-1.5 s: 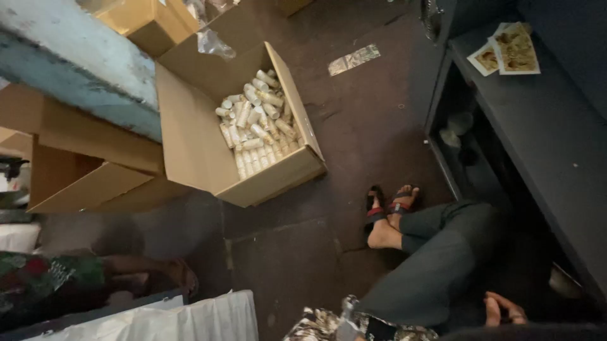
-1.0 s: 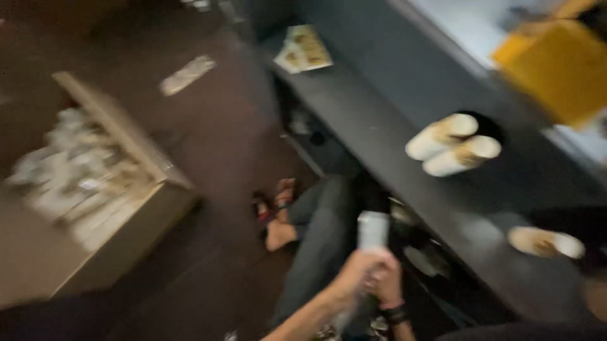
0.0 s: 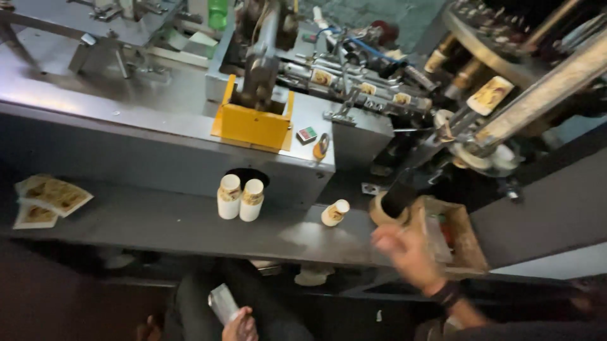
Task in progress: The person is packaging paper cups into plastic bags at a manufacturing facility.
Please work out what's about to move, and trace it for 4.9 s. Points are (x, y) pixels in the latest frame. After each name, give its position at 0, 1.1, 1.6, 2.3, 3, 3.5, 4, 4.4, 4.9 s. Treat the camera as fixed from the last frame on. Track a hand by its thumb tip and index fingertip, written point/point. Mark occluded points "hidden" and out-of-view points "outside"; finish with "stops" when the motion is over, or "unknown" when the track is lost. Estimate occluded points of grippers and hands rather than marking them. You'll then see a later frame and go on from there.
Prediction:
bundle of clear plastic bags: (228, 311) (237, 320) (213, 318) outside (245, 322) outside stops
long stack of paper cups: (541, 99) hidden (349, 263) (236, 316) (308, 234) (301, 194) (286, 178) (282, 173) (275, 176)
left hand: (243, 307)/(250, 308) (235, 297)/(245, 298) (217, 302)/(234, 286) outside/(144, 332) (242, 309)/(270, 300) (239, 311)/(248, 308) stops
right hand: (381, 243)/(376, 237) (554, 74)/(595, 46) (285, 322)/(288, 292) (300, 310)/(299, 290) (260, 329)/(259, 303) (273, 235)/(290, 208) (277, 204)/(295, 177) (268, 201)/(284, 179) (270, 200)/(287, 173)

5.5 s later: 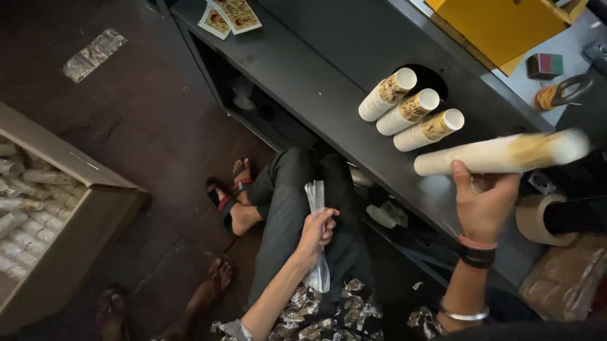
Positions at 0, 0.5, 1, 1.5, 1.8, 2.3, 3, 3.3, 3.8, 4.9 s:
long stack of paper cups: (501, 156) (483, 141) (490, 136) (537, 140) (540, 143) (528, 182) hidden hidden hidden hidden
short stack of paper cups: hidden hidden hidden hidden hidden hidden (479, 169) (464, 172) stops
small stack of paper cups: hidden hidden hidden hidden hidden hidden hidden (507, 167) (564, 185) (523, 188)
right hand: (458, 163)/(496, 150) (444, 154)/(471, 145) (453, 152)/(493, 135) (471, 152)/(515, 134) (475, 152)/(523, 133) (484, 184)/(512, 178) (461, 175)/(497, 161) (475, 174)/(512, 157) (528, 184)/(590, 174) (444, 169)/(476, 138)

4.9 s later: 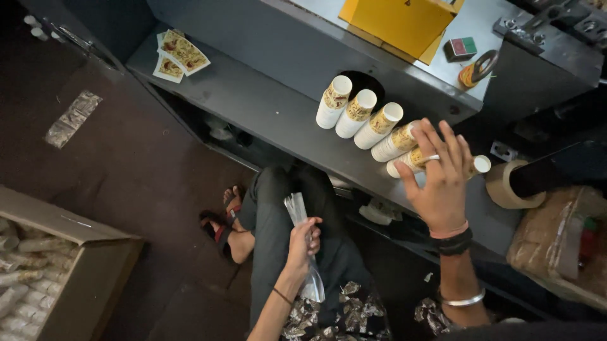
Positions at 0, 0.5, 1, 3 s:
short stack of paper cups: (410, 163) (419, 160) (415, 166) (407, 144)
right hand: (397, 163)/(416, 129) (412, 168)/(432, 159) (460, 177)/(485, 154) (386, 171)/(416, 155)

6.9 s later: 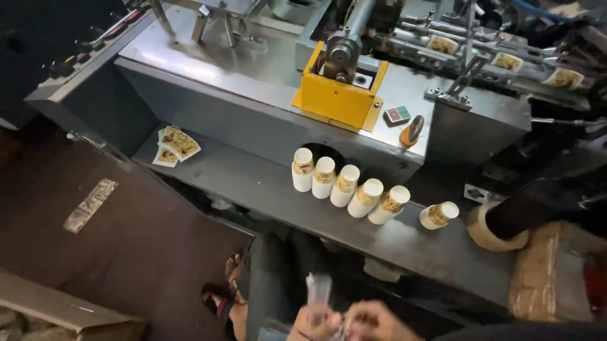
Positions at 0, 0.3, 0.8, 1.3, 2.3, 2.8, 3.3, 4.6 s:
bundle of clear plastic bags: (318, 303) (363, 238) (343, 259) (325, 289) (198, 338) outside (307, 292) (267, 306)
short stack of paper cups: (389, 205) (389, 205) (384, 245) hidden hidden (54, 330) outside hidden
clear plastic bag: (337, 327) (403, 245) (382, 245) hidden hidden (55, 329) outside hidden
left hand: (336, 320)/(333, 324) (395, 238)/(397, 239) (363, 249)/(367, 251) (340, 296)/(339, 297) unknown
right hand: (361, 320)/(359, 322) (424, 225)/(421, 220) (392, 244)/(391, 230) (356, 283)/(346, 287) unknown

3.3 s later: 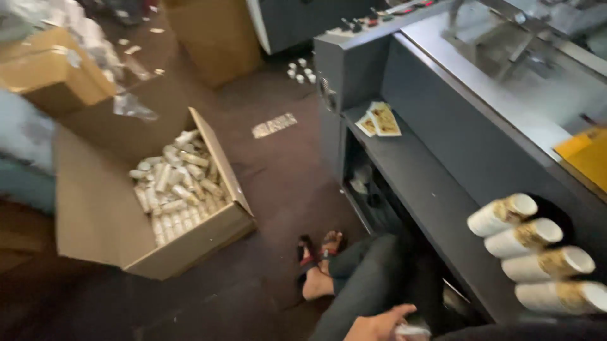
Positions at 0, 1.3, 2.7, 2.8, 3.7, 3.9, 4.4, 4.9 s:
bundle of clear plastic bags: (410, 330) (377, 312) (521, 312) (488, 320) (364, 322) (377, 327) (400, 339) (390, 323)
short stack of paper cups: (561, 297) (561, 297) (577, 316) (553, 321) outside outside outside outside
clear plastic bag: hidden outside (605, 317) (582, 317) outside outside outside outside
left hand: (397, 329)/(406, 307) (397, 326)/(401, 333) (562, 312)/(568, 314) (525, 312)/(529, 312) (379, 339)/(383, 340) outside/(391, 330) outside (401, 324)/(410, 335)

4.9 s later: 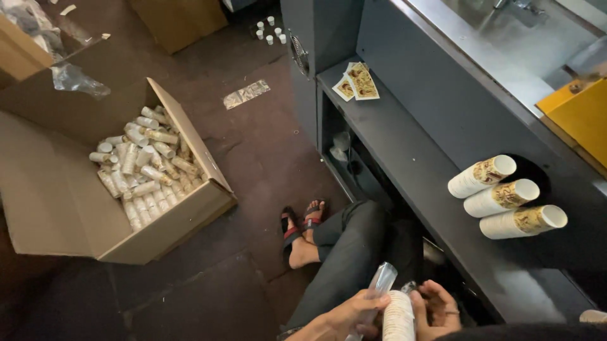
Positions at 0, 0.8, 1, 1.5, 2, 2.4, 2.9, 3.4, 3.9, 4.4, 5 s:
bundle of clear plastic bags: (375, 294) (283, 264) (208, 248) (387, 294) (376, 294) (366, 301) (361, 317) outside (468, 247) (398, 303) (367, 305)
short stack of paper cups: (522, 223) (522, 223) (522, 223) (522, 223) (522, 223) (522, 223) (522, 223) (522, 223) (522, 223) (384, 309) outside
short stack of paper cups: (398, 319) (305, 281) (165, 168) (150, 170) hidden hidden hidden hidden hidden hidden hidden
clear plastic bag: (399, 314) (305, 281) (165, 168) (150, 170) hidden hidden hidden hidden hidden hidden hidden
clear plastic bag: hidden hidden hidden hidden (384, 308) (371, 314) (381, 321) outside (502, 273) (381, 310) (382, 332)
left hand: (386, 294)/(394, 303) (288, 251)/(299, 250) (200, 225)/(210, 214) (379, 312)/(387, 278) (373, 295)/(371, 313) (383, 309)/(389, 309) (380, 324)/(380, 321) outside (501, 244)/(507, 248) (421, 304)/(424, 309) (380, 322)/(387, 324)
right hand: (416, 295)/(427, 286) (384, 292)/(387, 277) (422, 305)/(419, 288) (385, 298)/(389, 297) (400, 303)/(397, 309) (400, 303)/(388, 294) (422, 314)/(412, 328) outside (574, 251)/(575, 254) (430, 307)/(424, 304) (427, 288)/(407, 288)

